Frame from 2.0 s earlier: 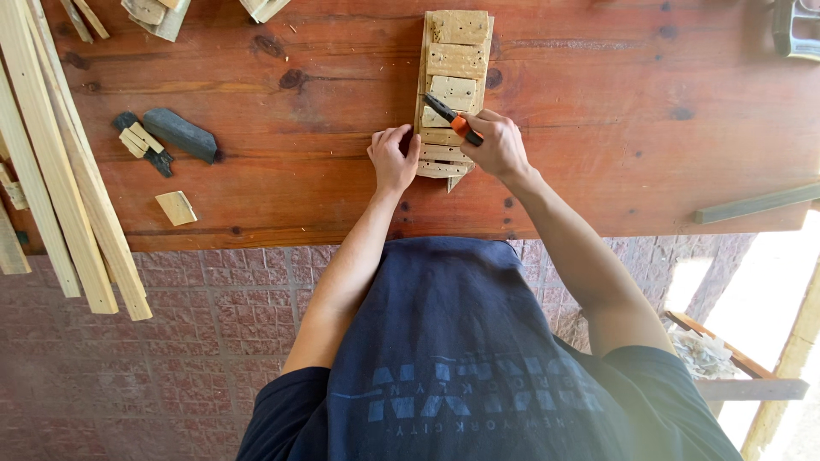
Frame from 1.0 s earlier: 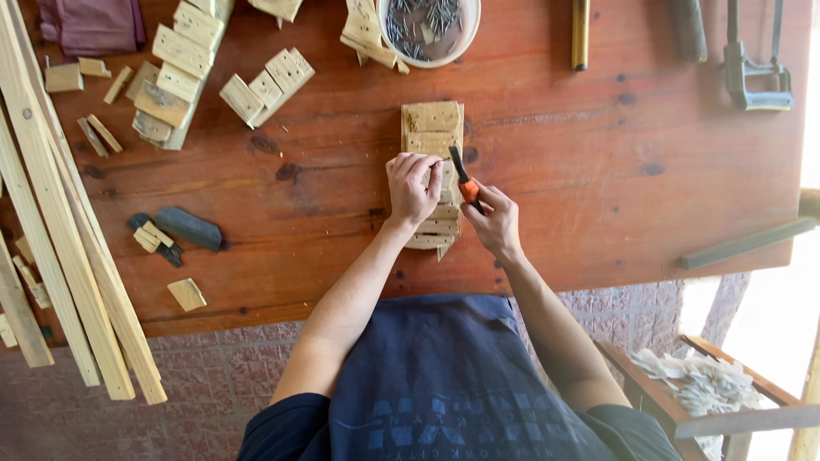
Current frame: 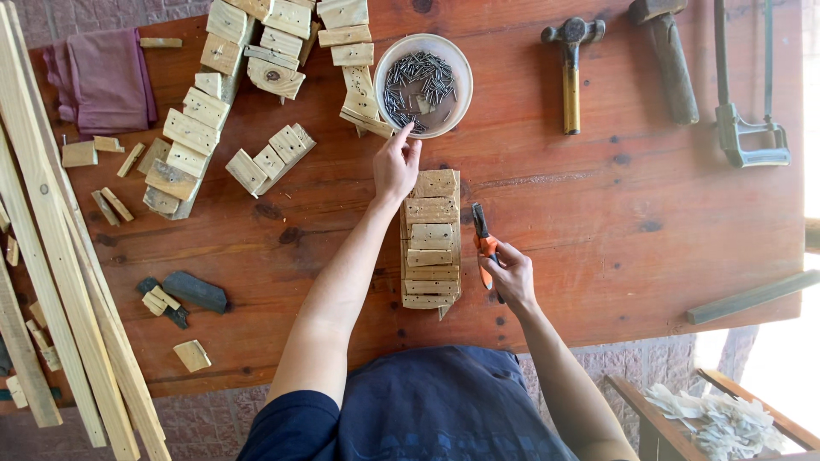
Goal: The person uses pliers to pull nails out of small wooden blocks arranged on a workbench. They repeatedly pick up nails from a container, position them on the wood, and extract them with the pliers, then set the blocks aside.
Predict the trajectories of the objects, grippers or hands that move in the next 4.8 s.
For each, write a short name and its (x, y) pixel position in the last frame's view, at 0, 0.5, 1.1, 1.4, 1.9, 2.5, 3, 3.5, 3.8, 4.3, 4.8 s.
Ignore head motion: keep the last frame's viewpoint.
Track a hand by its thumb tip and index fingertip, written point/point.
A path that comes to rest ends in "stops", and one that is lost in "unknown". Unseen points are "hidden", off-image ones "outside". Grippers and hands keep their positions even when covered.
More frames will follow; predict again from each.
orange-handled pliers: (486, 245) (505, 264) (471, 264) (468, 261) (466, 260) (464, 258) (464, 262) (487, 272) (510, 266) (507, 273) (507, 273)
small tapered wooden slat: (428, 301) (428, 301) (428, 301) (428, 301) (428, 301) (428, 301) (428, 301) (428, 301) (428, 301) (424, 305) (409, 319)
left hand: (417, 142)/(414, 124) (407, 238)/(406, 230) (409, 234)/(398, 223) (411, 230)/(402, 218) (407, 229)/(402, 216) (406, 229)/(401, 218) (405, 230)/(400, 219) (404, 230)/(397, 219) (395, 266)/(389, 256) (420, 320)/(402, 303) (402, 335)/(390, 326)
right hand: (481, 258)/(484, 241) (510, 290)/(505, 254) (478, 299)/(470, 264) (474, 295)/(459, 264) (474, 289)/(459, 259) (472, 287)/(458, 259) (473, 292)/(459, 262) (492, 298)/(486, 279) (501, 292)/(512, 276) (440, 321)/(437, 311) (416, 327)/(412, 317)

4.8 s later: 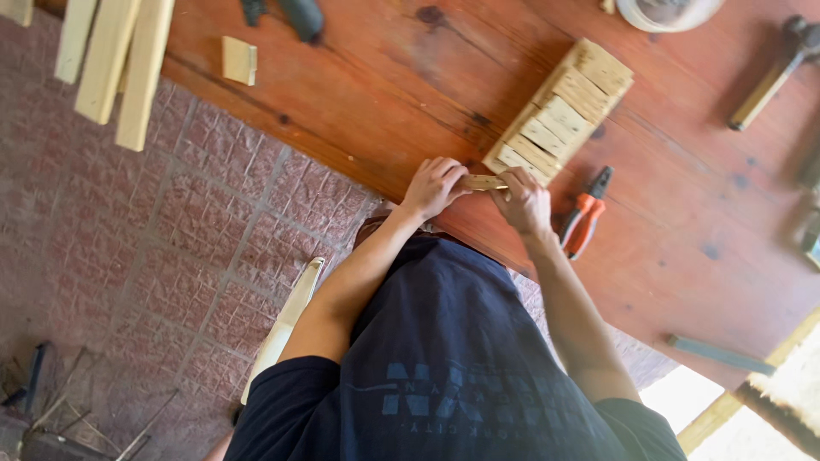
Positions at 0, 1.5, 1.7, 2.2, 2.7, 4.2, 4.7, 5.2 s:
small tapered wooden slat: (482, 183) (316, 107) stops
small pale wooden slat: (521, 164) (521, 164) (518, 168) (496, 160) (367, 134) (329, 117) stops
small tan wooden slat: (533, 154) (533, 154) (533, 154) (533, 154) (533, 154) (533, 154) (525, 155) (416, 147)
left hand: (470, 191)/(469, 174) (495, 167)/(509, 137) (505, 171)/(521, 146) (484, 163)/(489, 132) (353, 158)/(336, 137) (508, 166)/(519, 139) (507, 163)/(512, 137) (396, 162)/(387, 150)
right hand: (492, 190)/(497, 179) (511, 191)/(522, 179) (536, 194)/(554, 180) (516, 180)/(529, 161) (387, 126)/(379, 110) (548, 198)/(565, 182) (540, 185)/(554, 169) (443, 148)/(442, 133)

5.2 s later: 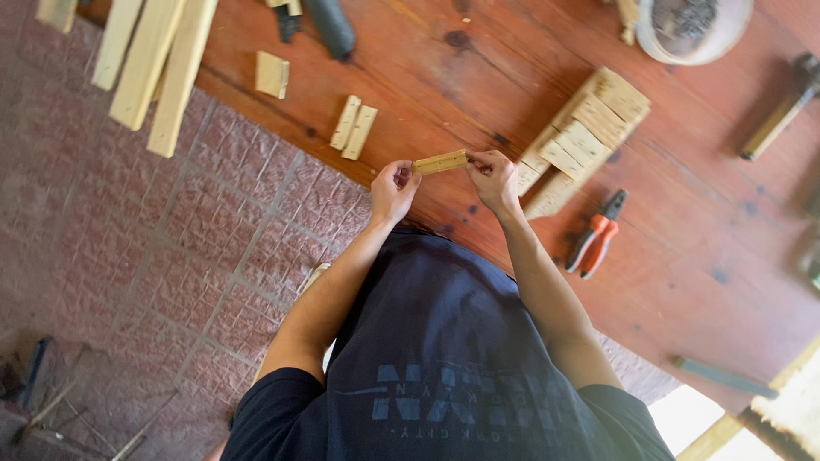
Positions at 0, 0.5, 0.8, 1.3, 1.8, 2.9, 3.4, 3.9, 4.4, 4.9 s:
orange-handled pliers: (601, 228) (601, 228) (601, 228) (601, 228) (603, 228) (577, 204) (569, 193) (564, 189) (564, 187) (557, 187)
small tan wooden slat: (439, 163) (375, 143) stops
left hand: (420, 177)/(412, 165) (360, 171)/(353, 168) (355, 168)/(351, 172) (424, 171)/(421, 171) (535, 234)/(531, 231) (570, 173)/(571, 167) (583, 124)/(590, 115) (586, 119)/(585, 107) (587, 119)/(588, 110) (599, 128)/(600, 116)
right hand: (466, 165)/(466, 151) (398, 126)/(387, 120) (397, 126)/(393, 116) (491, 183)/(494, 174) (588, 247)/(609, 246) (579, 228)/(580, 226) (567, 210)/(583, 210) (554, 200)/(608, 185) (568, 200)/(604, 182) (535, 206)/(600, 182)

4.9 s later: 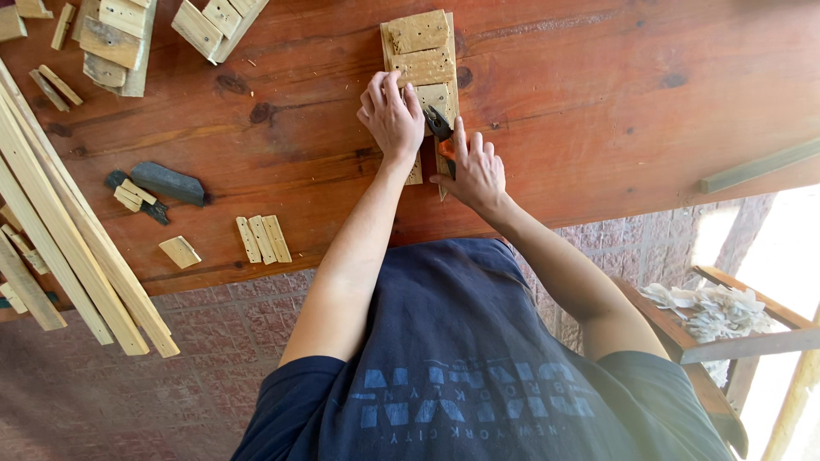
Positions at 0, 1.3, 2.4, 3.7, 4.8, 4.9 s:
orange-handled pliers: (445, 138) (452, 134) (455, 135) (454, 136) (489, 77) (494, 80)
small metal nail: hidden hidden hidden (439, 101) outside outside
left hand: (407, 85)/(400, 74) (404, 74)/(403, 69) (403, 74)/(403, 69) (437, 103)/(436, 97) outside outside
right hand: (429, 181)/(459, 118) (450, 158)/(471, 142) (462, 174)/(476, 135) (452, 183)/(443, 157) (477, 116)/(476, 86) (488, 120)/(485, 104)

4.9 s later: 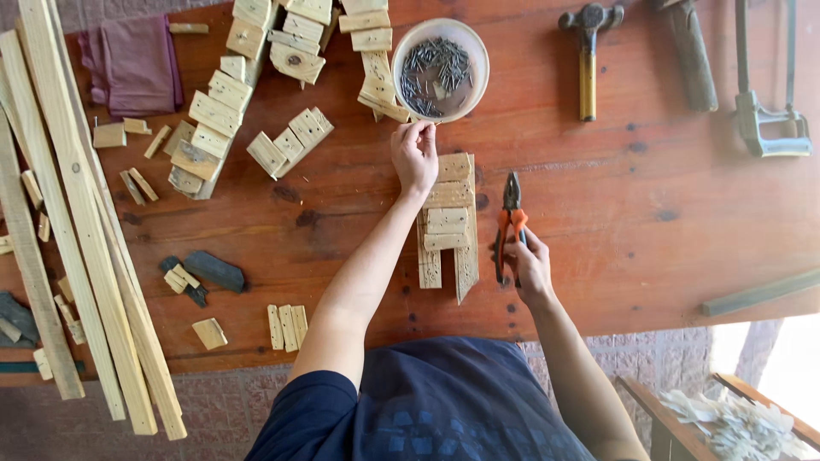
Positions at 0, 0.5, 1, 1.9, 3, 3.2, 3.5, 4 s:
orange-handled pliers: (511, 220) (496, 233) (464, 247) (448, 260) stops
left hand: (432, 127)/(430, 126) (420, 128)/(422, 122) (396, 241)/(394, 230) (409, 245)/(412, 233) (410, 234)/(412, 228) (420, 248)/(416, 233) stops
right hand: (505, 248)/(503, 234) (492, 259)/(490, 230) (478, 271)/(470, 239) (461, 276)/(449, 260) (456, 285)/(453, 250) (456, 286)/(452, 253) (452, 284)/(452, 256) (449, 287)/(453, 253)

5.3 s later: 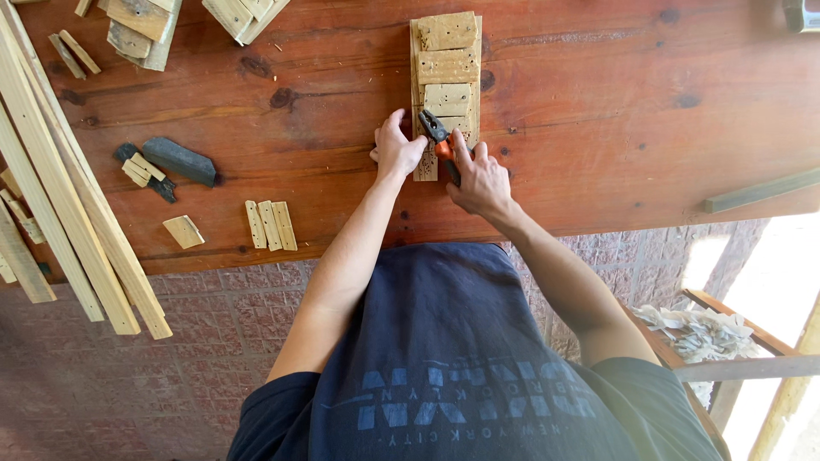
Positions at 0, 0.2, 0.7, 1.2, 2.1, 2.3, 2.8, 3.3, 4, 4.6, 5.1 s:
orange-handled pliers: (443, 143) (444, 143) (443, 144) (444, 141) (461, 147) (461, 146) (471, 155) (509, 139) (504, 125) (520, 112) (520, 116)
small metal nail: hidden hidden hidden hidden (442, 118) (445, 117) (461, 116) (423, 24) outside hidden hidden
left hand: (423, 142)/(404, 111) (423, 139)/(403, 111) (423, 140)/(402, 111) (425, 139)/(403, 113) (441, 123)/(444, 117) (442, 121)/(444, 119) (461, 119)/(457, 121) (419, 29)/(420, 25) outside (430, 99)/(428, 94) (428, 141)/(420, 119)
right hand: (453, 185)/(457, 129) (459, 180)/(456, 123) (452, 188)/(459, 128) (457, 179)/(457, 128) (467, 192)/(462, 135) (454, 176)/(460, 129) (463, 179)/(460, 173) (502, 158)/(493, 143) (500, 145)/(491, 131) (508, 129)/(539, 101) (482, 133)/(487, 120)

